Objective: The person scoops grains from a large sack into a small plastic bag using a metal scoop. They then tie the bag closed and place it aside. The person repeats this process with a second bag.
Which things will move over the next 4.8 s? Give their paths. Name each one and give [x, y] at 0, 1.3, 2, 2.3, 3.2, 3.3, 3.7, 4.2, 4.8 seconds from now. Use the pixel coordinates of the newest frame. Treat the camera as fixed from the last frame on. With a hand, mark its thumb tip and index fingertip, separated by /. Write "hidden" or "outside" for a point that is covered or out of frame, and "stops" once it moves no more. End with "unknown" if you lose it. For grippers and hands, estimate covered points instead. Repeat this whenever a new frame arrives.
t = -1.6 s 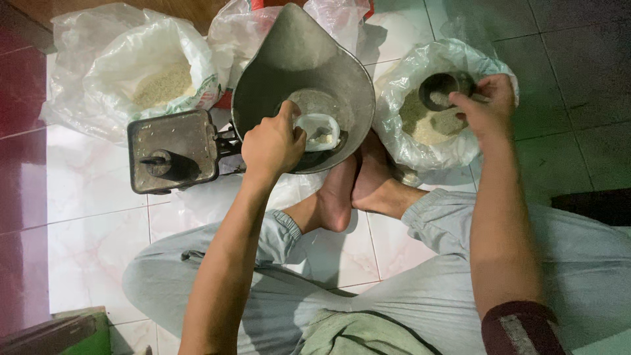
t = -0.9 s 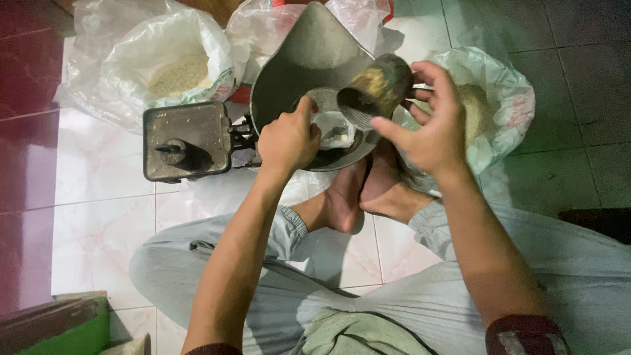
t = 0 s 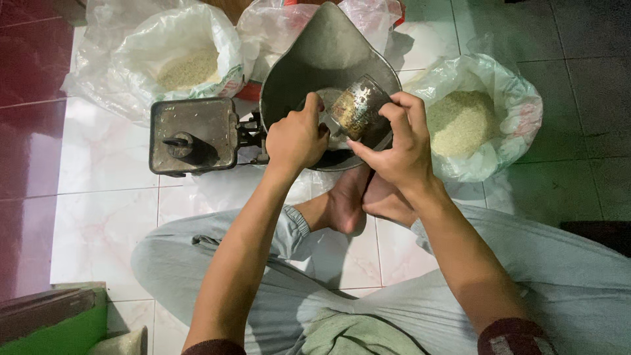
metal scoop cup: [359, 107] [486, 96] [461, 120] [457, 119] [462, 116] [462, 115] [462, 121] [446, 125] [457, 120]
right hand: [351, 138]/[379, 111] [481, 106]/[515, 94] [447, 133]/[482, 112] [445, 134]/[477, 113] [459, 129]/[489, 109] [459, 129]/[488, 109] [455, 122]/[485, 105] [434, 132]/[465, 104] [468, 117]/[489, 103]

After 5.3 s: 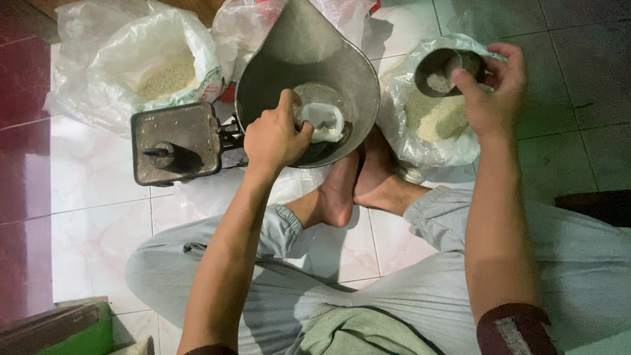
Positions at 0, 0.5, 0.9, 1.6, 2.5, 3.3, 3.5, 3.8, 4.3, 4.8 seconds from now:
metal scoop cup: [447, 72] [351, 91] [330, 104] [394, 66] [433, 108] [444, 103] [448, 92] [437, 66] [336, 101] [331, 103]
small clear plastic bag: [322, 122] [321, 128] [313, 131] [321, 127] [322, 128] [322, 128] [321, 126] [321, 127] [317, 133] [317, 133]
right hand: [458, 74]/[487, 51] [338, 119]/[365, 76] [328, 132]/[341, 93] [403, 79]/[439, 52] [422, 118]/[450, 90] [453, 101]/[472, 84] [456, 90]/[479, 69] [447, 74]/[483, 42] [332, 133]/[345, 92] [332, 133]/[343, 96]

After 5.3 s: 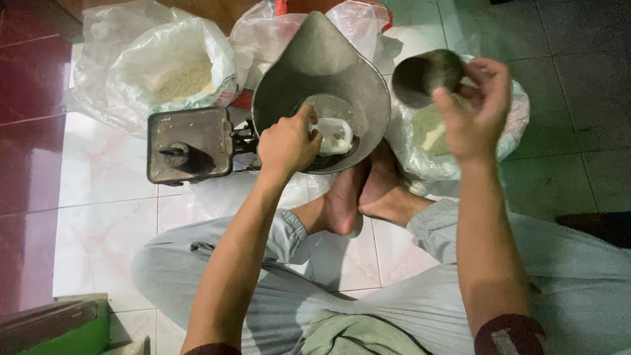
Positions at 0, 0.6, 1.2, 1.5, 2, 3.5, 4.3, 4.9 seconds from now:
metal scoop cup: [427, 78] [465, 120] [449, 125] [443, 125] [449, 121] [440, 82] [343, 115] [432, 72]
right hand: [438, 92]/[472, 66] [458, 126]/[482, 105] [436, 134]/[458, 116] [435, 131]/[454, 116] [442, 125]/[465, 107] [445, 92]/[480, 65] [343, 147]/[351, 111] [432, 92]/[471, 62]

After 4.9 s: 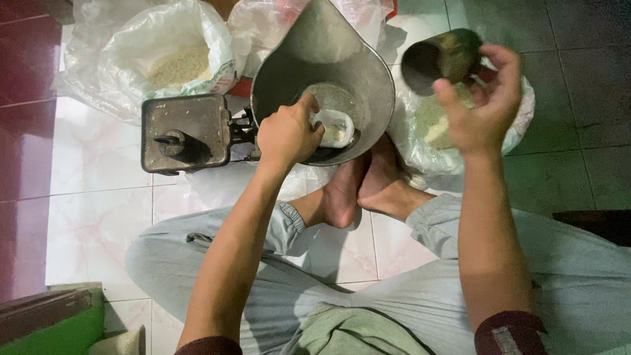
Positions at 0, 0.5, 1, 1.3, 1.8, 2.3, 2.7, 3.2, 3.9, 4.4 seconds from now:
metal scoop cup: [441, 61] [470, 100] [464, 104] [456, 105] [449, 108] [452, 108] [451, 109] [450, 113] [452, 110] [473, 70]
right hand: [440, 83]/[482, 52] [458, 107]/[490, 87] [457, 109]/[487, 90] [448, 110]/[478, 90] [451, 110]/[473, 98] [461, 110]/[479, 97] [458, 115]/[479, 94] [441, 120]/[470, 98] [462, 111]/[480, 99] [488, 78]/[518, 68]

